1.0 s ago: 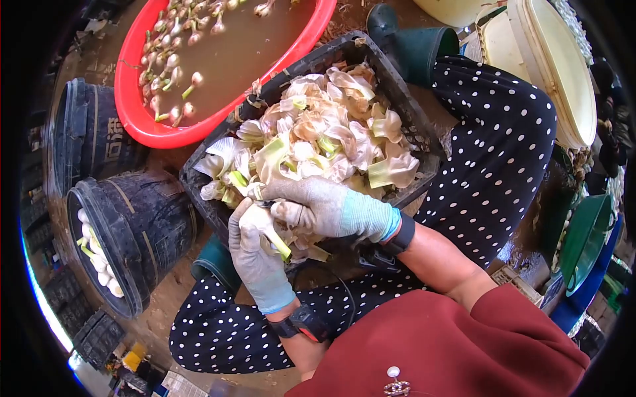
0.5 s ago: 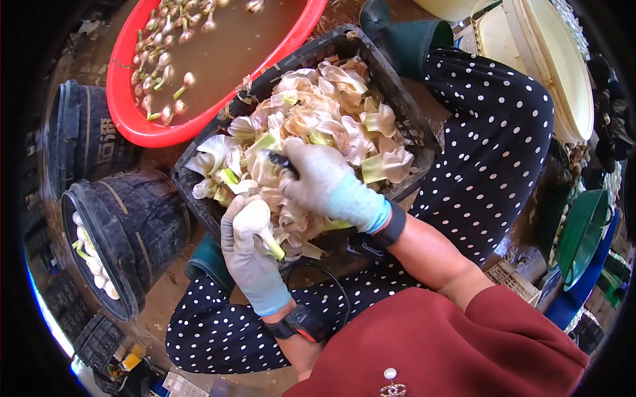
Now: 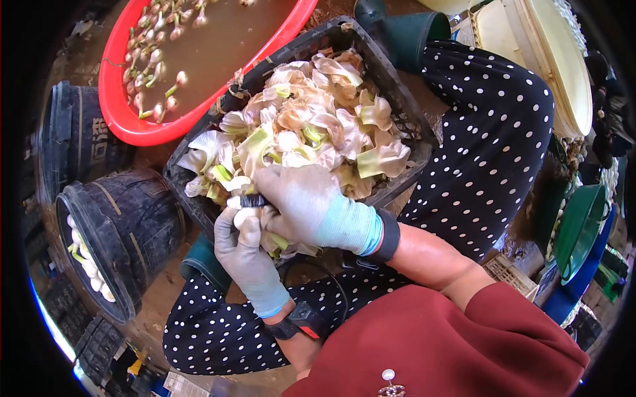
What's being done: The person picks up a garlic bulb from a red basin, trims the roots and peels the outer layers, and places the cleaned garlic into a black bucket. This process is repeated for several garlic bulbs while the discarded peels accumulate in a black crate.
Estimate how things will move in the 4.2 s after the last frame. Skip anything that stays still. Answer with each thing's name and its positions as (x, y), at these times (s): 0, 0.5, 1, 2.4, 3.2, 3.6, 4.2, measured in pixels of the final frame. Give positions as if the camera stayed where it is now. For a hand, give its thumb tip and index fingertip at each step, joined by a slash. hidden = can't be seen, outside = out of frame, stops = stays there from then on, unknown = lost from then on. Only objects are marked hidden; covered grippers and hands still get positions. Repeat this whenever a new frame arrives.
white garlic bulb with green stem: (247, 217) (242, 218) (257, 203) (247, 217) (235, 211) (213, 195) (196, 211)
small black-handled knife: (252, 200) (259, 204) (268, 162) hidden (288, 142) (299, 157) (299, 164)
left hand: (250, 219)/(242, 202) (228, 226)/(232, 199) (244, 210)/(241, 185) (235, 223)/(236, 200) (216, 230)/(220, 193) (200, 215)/(202, 179) (180, 223)/(187, 205)
right hand: (270, 209)/(273, 192) (265, 216)/(257, 195) (272, 178)/(281, 164) (266, 213)/(248, 194) (291, 159)/(289, 140) (274, 185)/(286, 181) (296, 171)/(304, 167)

